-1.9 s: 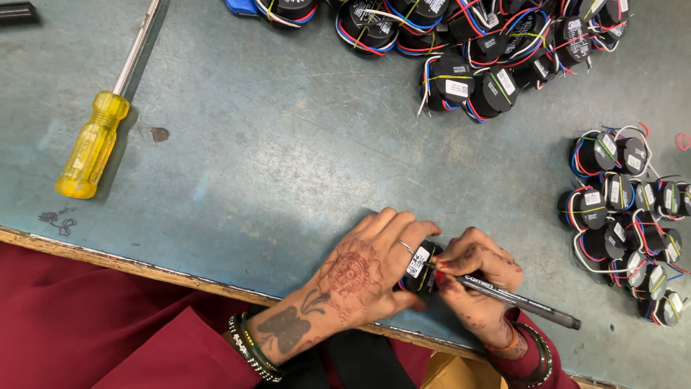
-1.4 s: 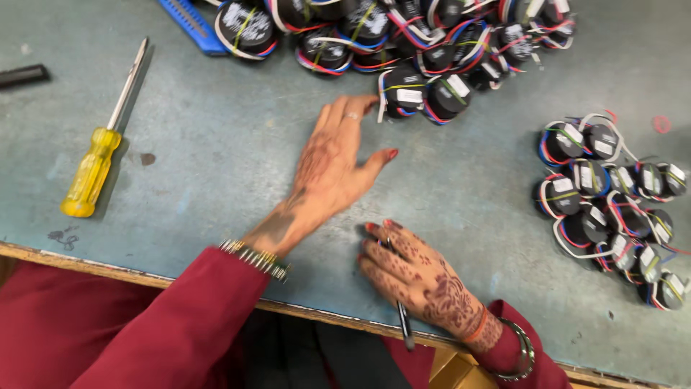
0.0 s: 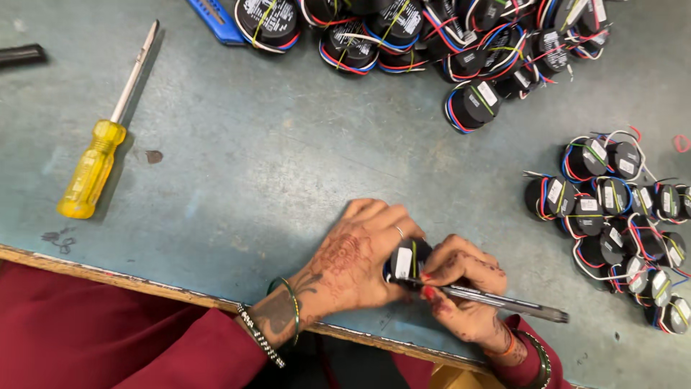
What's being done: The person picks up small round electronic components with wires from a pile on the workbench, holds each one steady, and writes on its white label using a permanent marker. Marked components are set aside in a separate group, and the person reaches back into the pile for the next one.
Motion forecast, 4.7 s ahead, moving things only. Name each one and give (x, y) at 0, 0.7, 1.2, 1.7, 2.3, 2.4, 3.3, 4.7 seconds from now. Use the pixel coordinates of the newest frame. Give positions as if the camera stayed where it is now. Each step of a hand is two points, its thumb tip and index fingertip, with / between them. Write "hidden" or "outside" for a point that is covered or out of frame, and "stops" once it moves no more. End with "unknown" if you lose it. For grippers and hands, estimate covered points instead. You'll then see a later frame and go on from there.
black permanent marker: (494, 300) (498, 319) (501, 316) (498, 314) (499, 313) (502, 314) (439, 278) (491, 284)
round black wired component: (408, 263) (411, 283) (410, 283) (410, 283) (410, 283) (411, 283) hidden (549, 205)
round black wired component: (473, 105) (473, 105) (473, 105) (473, 105) (473, 105) (473, 105) (473, 105) (394, 261)
left hand: (408, 291)/(418, 243) (402, 317)/(424, 267) (403, 314)/(425, 266) (405, 316)/(427, 267) (406, 316)/(426, 265) (407, 316)/(427, 264) (428, 157)/(426, 105) (404, 291)/(391, 230)
right hand: (427, 291)/(433, 283) (425, 304)/(431, 298) (428, 300)/(436, 293) (426, 296)/(432, 288) (428, 292)/(437, 285) (428, 292)/(437, 287) (425, 237)/(429, 228) (439, 263)/(433, 261)

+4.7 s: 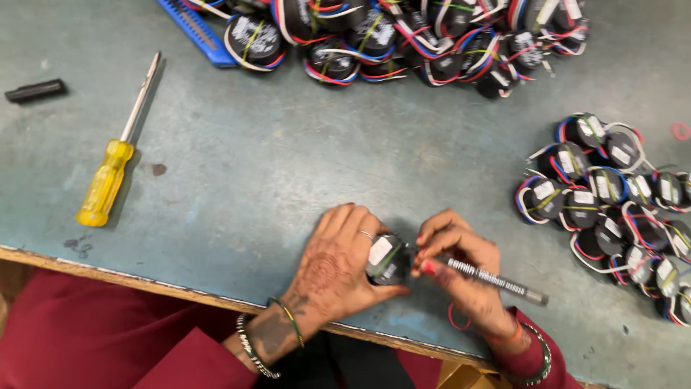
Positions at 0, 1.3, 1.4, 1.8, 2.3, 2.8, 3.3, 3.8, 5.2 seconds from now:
black permanent marker: (484, 278) (487, 311) (487, 311) (489, 309) (489, 304) (490, 301) (499, 299) (494, 355) (495, 268)
round black wired component: (388, 259) (398, 280) (398, 280) (398, 281) (399, 282) (401, 283) (400, 280) (468, 236) (564, 250)
round black wired component with red band: (421, 32) (421, 32) (421, 32) (421, 32) (421, 32) (421, 32) (421, 32) (421, 32) (382, 245)
left hand: (400, 289)/(384, 230) (405, 314)/(395, 260) (405, 315)/(395, 260) (409, 314)/(399, 257) (408, 309)/(396, 260) (409, 314)/(397, 258) (408, 314)/(395, 257) (470, 265)/(462, 221) (375, 268)/(377, 206)
right hand: (432, 260)/(427, 259) (412, 300)/(422, 290) (412, 299)/(422, 288) (417, 294)/(424, 286) (420, 291)/(426, 282) (419, 287)/(427, 277) (434, 285)/(440, 278) (433, 319)/(437, 319) (447, 244)/(443, 239)

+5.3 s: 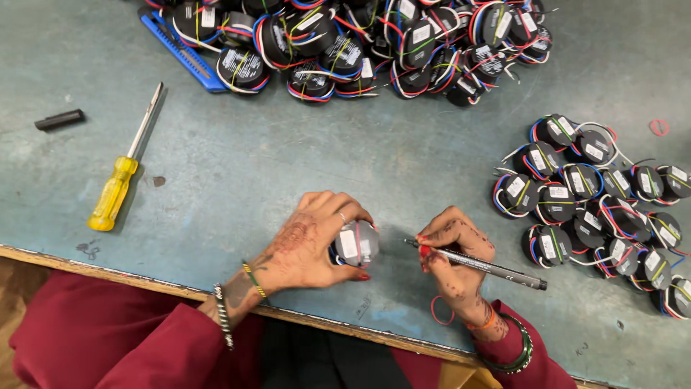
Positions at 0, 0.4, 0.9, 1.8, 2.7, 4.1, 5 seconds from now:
black permanent marker: (478, 265) (457, 298) (462, 305) (461, 298) (462, 296) (609, 241) (565, 230)
round black wired component with red band: (355, 243) (373, 284) (376, 286) (377, 286) (378, 287) (507, 233) (507, 233)
round black wired component: (311, 30) hidden hidden hidden hidden hidden (359, 232)
left hand: (364, 286)/(369, 227) (378, 326)/(393, 270) (383, 329)/(398, 270) (381, 328)/(399, 270) (382, 328)/(398, 269) (313, 98)/(344, 36) (346, 257)/(352, 198)
right hand: (431, 250)/(425, 244) (398, 301)/(401, 293) (403, 305)/(406, 299) (400, 298)/(405, 291) (400, 294)/(405, 287) (564, 192)/(569, 197) (514, 193)/(515, 195)

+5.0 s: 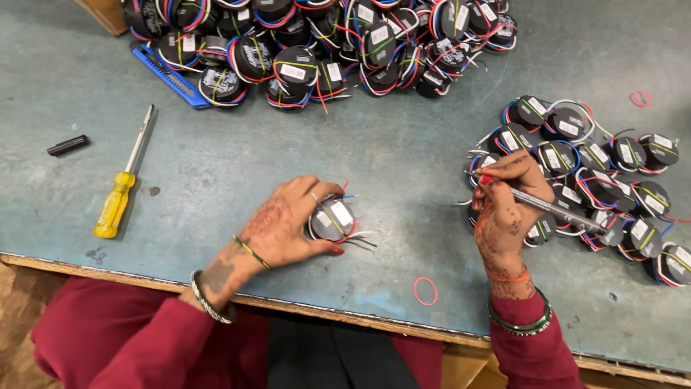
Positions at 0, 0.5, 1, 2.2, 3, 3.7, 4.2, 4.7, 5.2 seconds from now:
black permanent marker: (543, 205) (526, 205) (457, 255) (452, 279) (449, 278) (450, 280) (452, 274) (452, 272) (454, 267)
round black wired component: (331, 219) (331, 232) (355, 244) (366, 259) stops
left hand: (336, 251)/(338, 195) (327, 270)/(344, 193) (376, 286)/(357, 218) (384, 296)/(378, 237) (383, 296)/(376, 243) stops
right hand: (492, 175)/(492, 177) (478, 183)/(480, 185) (405, 250)/(403, 248) (397, 282)/(403, 272) (393, 282)/(400, 273) (394, 281)/(399, 272) (395, 276)/(399, 269) (397, 273)/(398, 264) (401, 268)/(402, 260)

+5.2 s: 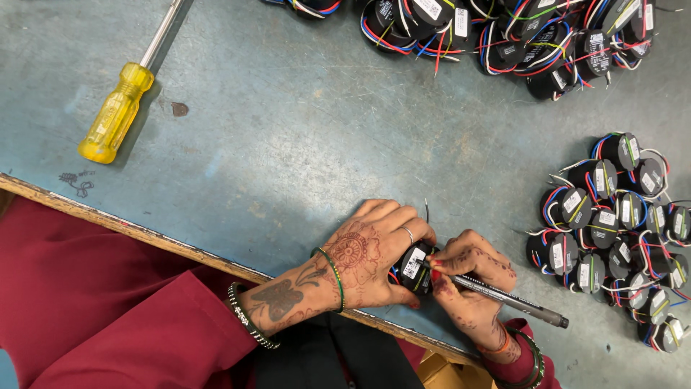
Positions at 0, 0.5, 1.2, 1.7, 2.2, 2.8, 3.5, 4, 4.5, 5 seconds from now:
black permanent marker: (499, 295) (498, 295) (625, 273) (579, 258) (493, 276) (488, 288) (490, 290) (490, 286) stops
round black wired component: (416, 266) (415, 265) (543, 198) (532, 202) stops
round black wired component: (428, 11) (428, 11) (428, 11) outside (411, 257) stops
left hand: (412, 306)/(425, 246) (411, 307)/(426, 246) (542, 196)/(572, 139) (419, 16)/outside (392, 286)/(437, 196) (412, 287)/(450, 210) (407, 287)/(447, 215) stops
right hand: (434, 273)/(440, 267) (435, 276)/(441, 268) (603, 229)/(596, 235) (540, 215)/(542, 217) (440, 266)/(438, 260) (425, 273)/(431, 265) (425, 271)/(434, 265) (429, 265)/(435, 259) (431, 264)/(437, 259) (435, 263)/(437, 256)

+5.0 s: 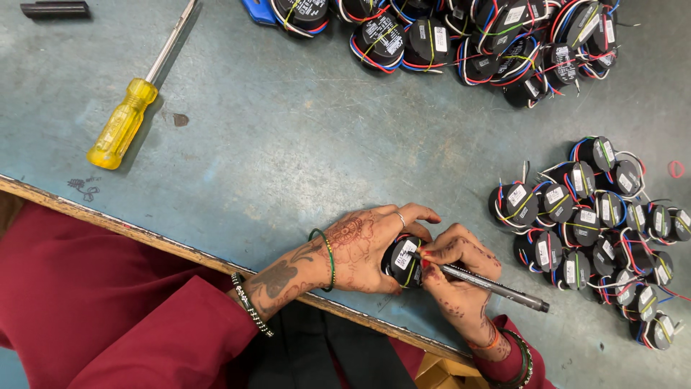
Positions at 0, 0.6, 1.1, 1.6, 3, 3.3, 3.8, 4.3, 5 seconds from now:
black permanent marker: (484, 283) (554, 270) (669, 307) (628, 281) (478, 298) stops
round black wired component: (405, 258) (414, 236) (631, 199) stops
round black wired component: (428, 43) (428, 43) (428, 43) (411, 64) (403, 265) stops
round black wired component with white print: (378, 42) (378, 42) (378, 42) (357, 44) (374, 66) stops
left hand: (399, 290)/(435, 221) (405, 261)/(453, 197) (544, 91)/(578, 62) (402, 85)/(401, 30) (397, 299)/(414, 244) (400, 300)/(414, 246) (399, 303)/(415, 246) stops
right hand: (426, 267)/(429, 260) (518, 241)/(517, 240) (666, 253)/(663, 253) (612, 232)/(613, 231) (415, 279)/(426, 275) (413, 280)/(424, 275) (415, 281)/(425, 274) (422, 274)/(433, 271) (420, 276)/(428, 272)

